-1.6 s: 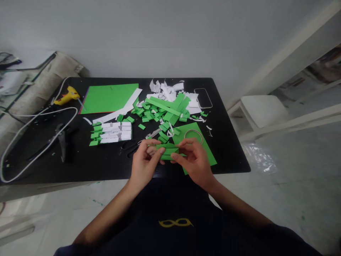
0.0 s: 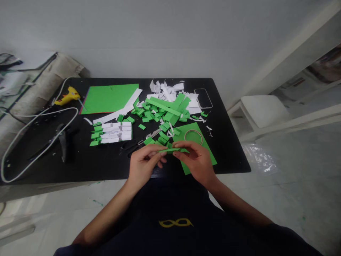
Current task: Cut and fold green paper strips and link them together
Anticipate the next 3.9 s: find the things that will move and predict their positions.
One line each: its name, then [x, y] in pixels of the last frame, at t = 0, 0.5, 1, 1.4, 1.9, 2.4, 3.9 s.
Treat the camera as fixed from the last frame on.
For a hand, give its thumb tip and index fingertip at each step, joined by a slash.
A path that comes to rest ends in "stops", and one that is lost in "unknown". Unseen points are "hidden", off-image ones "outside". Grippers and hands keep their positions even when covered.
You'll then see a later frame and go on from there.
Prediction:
left hand: [165, 152]/[167, 149] [164, 154]/[167, 150] [165, 155]/[166, 151] [170, 160]/[166, 147] [166, 152]/[162, 154] [166, 150]/[154, 146] [168, 152]/[161, 141]
right hand: [173, 153]/[176, 147] [170, 160]/[173, 149] [172, 159]/[171, 150] [174, 154]/[174, 150] [175, 152]/[176, 149] [175, 150]/[181, 143] [173, 153]/[175, 149]

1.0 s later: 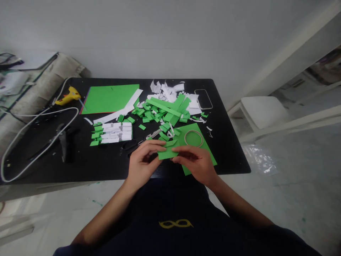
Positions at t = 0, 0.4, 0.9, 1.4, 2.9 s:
left hand: [165, 155]/[166, 151] [170, 160]/[166, 147] [166, 152]/[162, 155] [166, 150]/[155, 146] [168, 152]/[162, 142]
right hand: [172, 160]/[172, 151] [174, 154]/[175, 150] [175, 152]/[176, 150] [175, 150]/[182, 143] [173, 153]/[175, 149]

